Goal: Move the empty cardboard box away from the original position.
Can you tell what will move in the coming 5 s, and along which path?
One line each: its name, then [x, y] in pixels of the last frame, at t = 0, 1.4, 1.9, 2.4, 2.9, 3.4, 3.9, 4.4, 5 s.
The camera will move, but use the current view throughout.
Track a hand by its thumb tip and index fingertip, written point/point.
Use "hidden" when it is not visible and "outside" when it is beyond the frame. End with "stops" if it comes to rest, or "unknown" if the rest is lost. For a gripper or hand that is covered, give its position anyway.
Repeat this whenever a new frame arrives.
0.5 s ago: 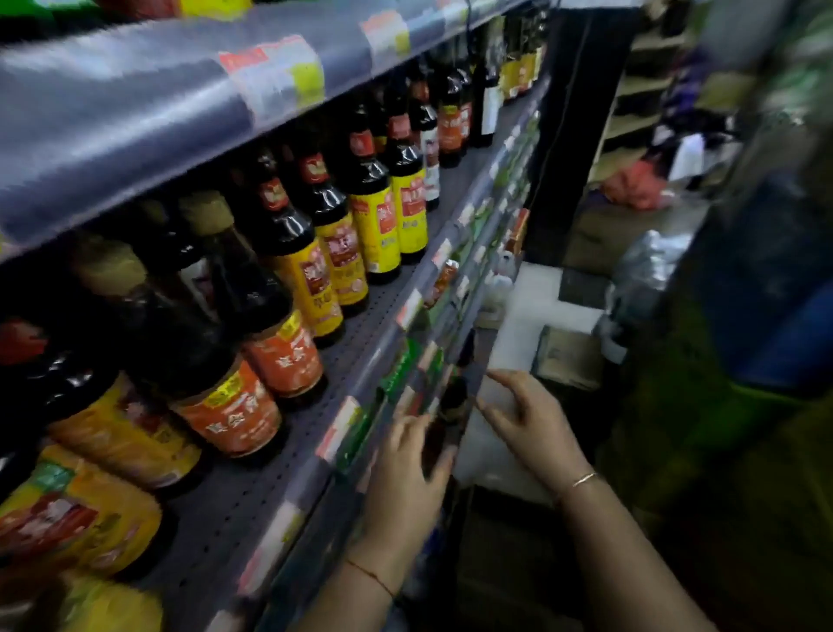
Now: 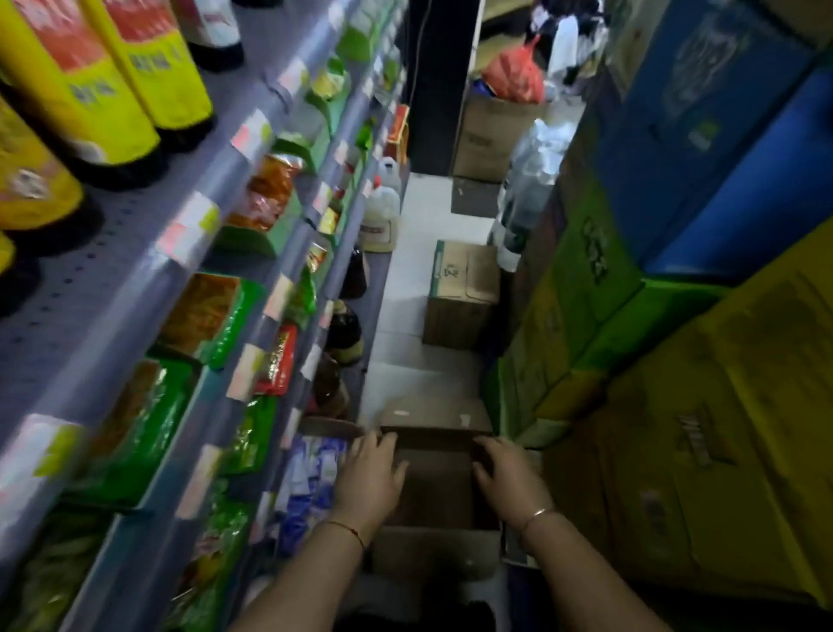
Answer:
empty open cardboard box: [433, 485] [434, 483] [436, 461] [438, 360] [443, 242] [445, 187] [438, 195] [431, 198] [429, 190]
left hand: [407, 457]/[396, 433] [381, 481]/[376, 455] [378, 454]/[373, 430] [358, 357]/[354, 328] [372, 233]/[367, 208] [384, 181]/[378, 160] [388, 192]/[383, 172] [382, 193]/[371, 179] [385, 189]/[371, 176]
right hand: [474, 467]/[471, 441] [488, 497]/[493, 464] [500, 478]/[505, 444] [516, 378]/[520, 334] [515, 262]/[523, 218] [510, 200]/[514, 165] [494, 207]/[498, 175] [480, 210]/[490, 182] [476, 200]/[489, 187]

